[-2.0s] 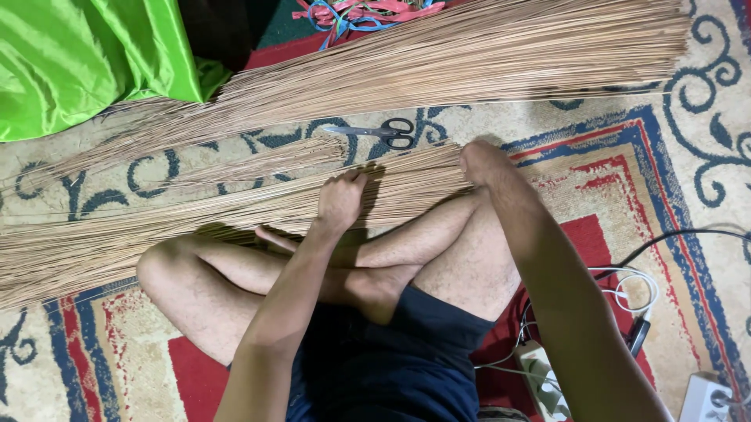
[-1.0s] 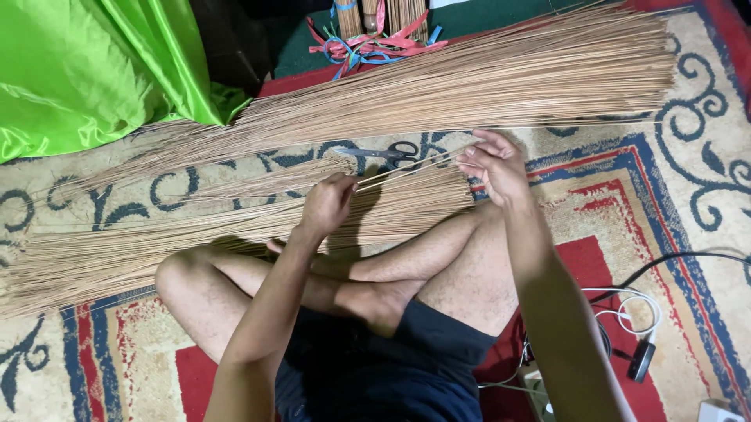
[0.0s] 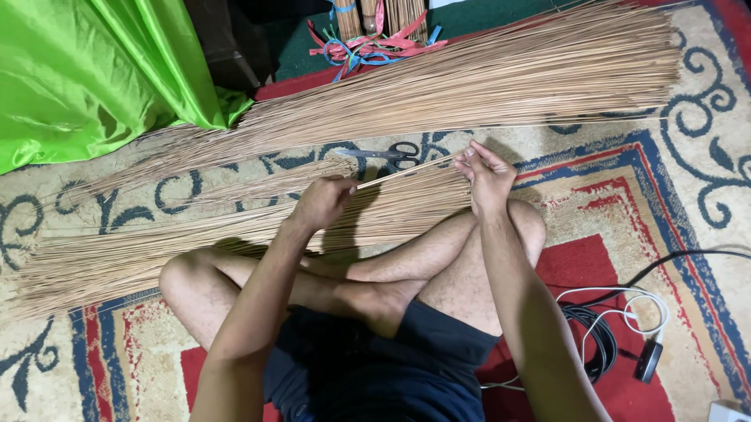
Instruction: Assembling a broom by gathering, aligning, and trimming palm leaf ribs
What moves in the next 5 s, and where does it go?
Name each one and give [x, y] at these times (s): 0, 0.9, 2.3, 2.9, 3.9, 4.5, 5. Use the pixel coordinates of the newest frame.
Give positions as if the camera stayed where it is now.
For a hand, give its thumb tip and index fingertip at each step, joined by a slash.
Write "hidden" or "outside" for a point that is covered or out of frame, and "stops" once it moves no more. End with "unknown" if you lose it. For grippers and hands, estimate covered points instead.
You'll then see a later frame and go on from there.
few thin palm ribs: [359, 185] [365, 180] [364, 190] [383, 187] [399, 177] [416, 137] [428, 147]
left hand: [350, 194]/[352, 195] [358, 188]/[359, 193] [345, 205]/[351, 207] [333, 211]/[345, 208] [329, 190]/[340, 190] [338, 143]/[347, 141] [360, 152]/[365, 157]
right hand: [467, 151]/[473, 141] [472, 150]/[483, 140] [398, 197]/[396, 192] [403, 195]/[401, 192] [382, 184]/[382, 183] [396, 142]/[388, 144] [399, 149]/[396, 153]

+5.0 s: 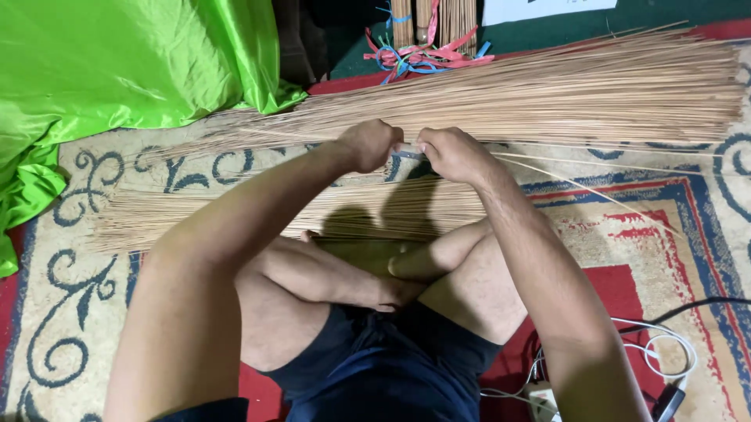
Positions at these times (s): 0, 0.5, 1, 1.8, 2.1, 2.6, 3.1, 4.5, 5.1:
black-handled scissors: [410, 154] [410, 154] [410, 154] [410, 154] [418, 155] [422, 149] [356, 160] [350, 163] [357, 170]
few thin palm ribs: [452, 149] [462, 173] [443, 191] [445, 198] [434, 192] [427, 185] [423, 185] [426, 191] [431, 197]
left hand: [389, 147]/[393, 152] [363, 171]/[365, 176] [344, 206]/[348, 206] [342, 187]/[343, 176] [340, 190]/[338, 178] [347, 185]/[346, 173] [347, 183]/[349, 172] [352, 186]/[356, 176] [355, 190]/[359, 183]
right hand: [423, 146]/[420, 150] [437, 174]/[434, 180] [404, 197]/[399, 202] [371, 195]/[368, 205] [438, 166]/[443, 157] [443, 165]/[451, 150] [376, 169]/[390, 157] [365, 172]/[374, 160] [356, 185]/[378, 152]

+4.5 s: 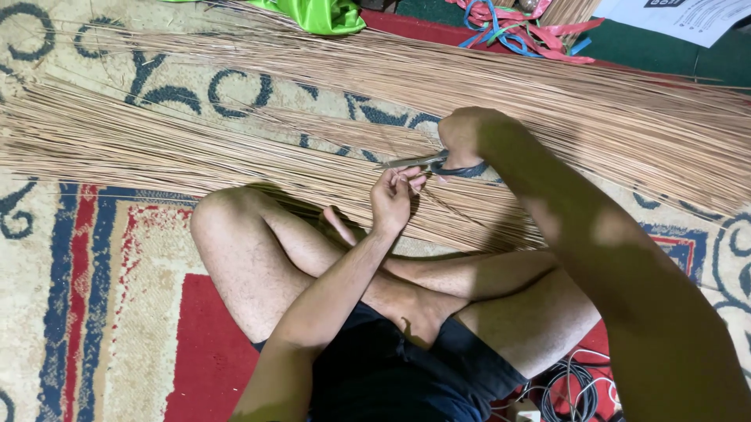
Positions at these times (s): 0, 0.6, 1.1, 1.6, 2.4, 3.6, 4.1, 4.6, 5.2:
black-handled scissors: [432, 162] [431, 169] [427, 169] [431, 144] [493, 159] stops
few thin palm ribs: [495, 213] [495, 219] [496, 219] [496, 218] [537, 231] [521, 207] [462, 200] [401, 199] [380, 192]
left hand: [404, 176]/[411, 166] [404, 182]/[410, 175] [404, 179]/[412, 175] [406, 180]/[411, 168] [387, 176]/[391, 168] [365, 192]/[369, 182] [390, 195]/[391, 191] [426, 211]/[434, 202] [393, 206]/[399, 203]
right hand: [448, 180]/[456, 164] [427, 188]/[456, 151] [430, 192]/[450, 167] [452, 165]/[461, 153] [460, 199]/[452, 203] [491, 209]/[490, 205] [483, 214]/[477, 209] [449, 211]/[446, 207] [478, 216]/[477, 209]

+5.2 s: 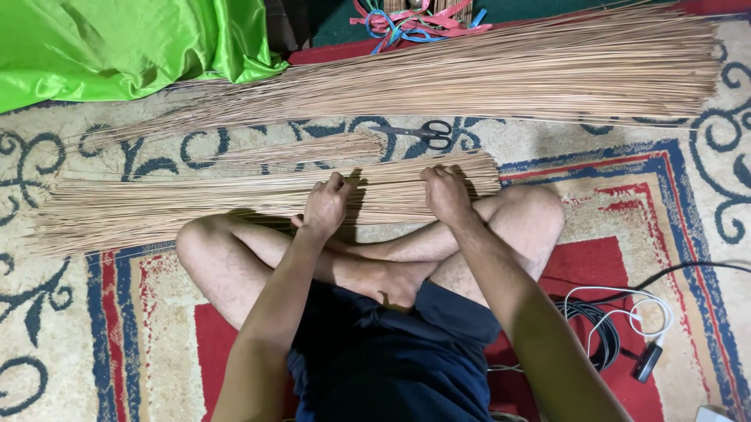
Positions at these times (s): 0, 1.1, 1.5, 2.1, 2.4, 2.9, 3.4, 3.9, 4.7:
left hand: [343, 196]/[348, 192] [353, 236]/[346, 175] [341, 211]/[336, 169] [335, 208]/[338, 169] [332, 209]/[321, 168] [334, 221]/[323, 171] [354, 228]/[330, 162] [357, 170]/[349, 154] [354, 172]/[353, 164]
right hand: [425, 183]/[422, 178] [413, 232]/[399, 168] [411, 231]/[395, 162] [409, 211]/[396, 161] [414, 222]/[399, 162] [411, 226]/[398, 161] [375, 177]/[397, 140] [392, 118]/[395, 111] [399, 111]/[401, 111]

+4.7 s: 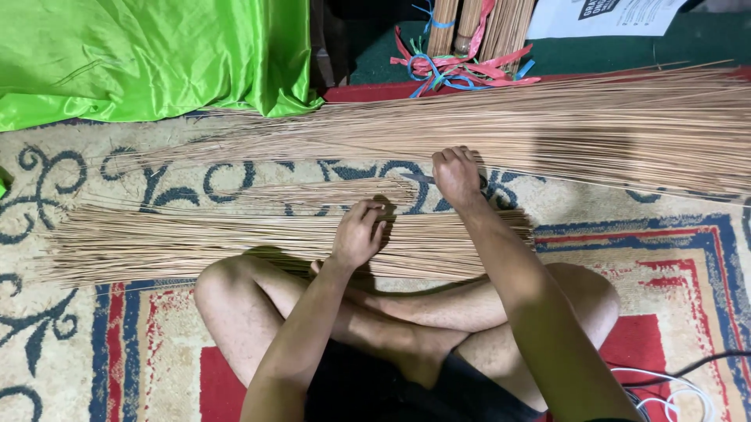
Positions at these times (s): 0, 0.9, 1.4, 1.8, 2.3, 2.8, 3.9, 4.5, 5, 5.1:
few thin palm ribs: [455, 165] [463, 224] [432, 226] [403, 234] [365, 230] [358, 231] [349, 229] [347, 227] [345, 229] [328, 226]
left hand: [384, 224]/[384, 215] [363, 230]/[361, 227] [372, 236]/[379, 230] [401, 244]/[402, 241] [362, 235]/[358, 227] [406, 233]/[402, 233] [406, 227]/[408, 226] [396, 226]/[398, 226] stops
right hand: [436, 162]/[438, 163] [465, 224]/[463, 220] [450, 235]/[451, 232] [431, 240]/[433, 237] [471, 238]/[471, 235] [502, 243]/[495, 237] [536, 240]/[535, 225] [529, 218]/[538, 211] stops

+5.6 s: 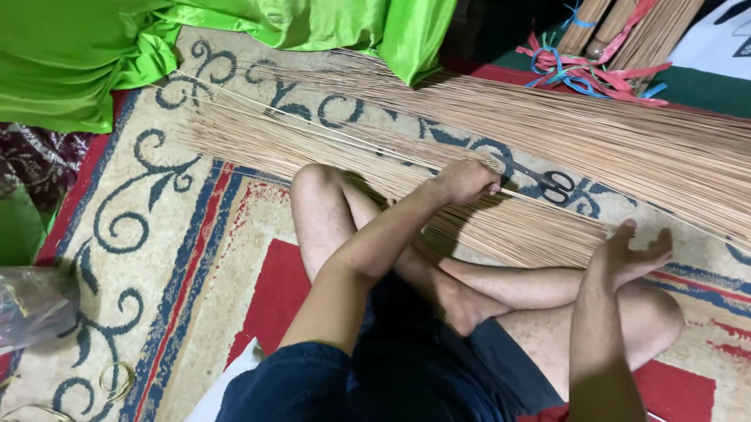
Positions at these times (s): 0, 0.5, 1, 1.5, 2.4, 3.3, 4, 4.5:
few thin palm ribs: [393, 152] [414, 162] [439, 174] [478, 189] [537, 215] [555, 227] [559, 234] [559, 237]
left hand: [489, 189]/[489, 193] [501, 203]/[494, 204] [470, 198]/[471, 202] [456, 192]/[458, 190] [466, 197]/[467, 200] [468, 206]/[471, 206] [483, 204]/[483, 187] [467, 185]/[472, 177]
right hand: [632, 222]/[669, 225] [523, 212]/[517, 211] [548, 224]/[541, 221] [565, 224]/[559, 223] [559, 226]/[551, 226] [537, 230]/[533, 232] [507, 209]/[504, 214] [542, 191]/[540, 192]

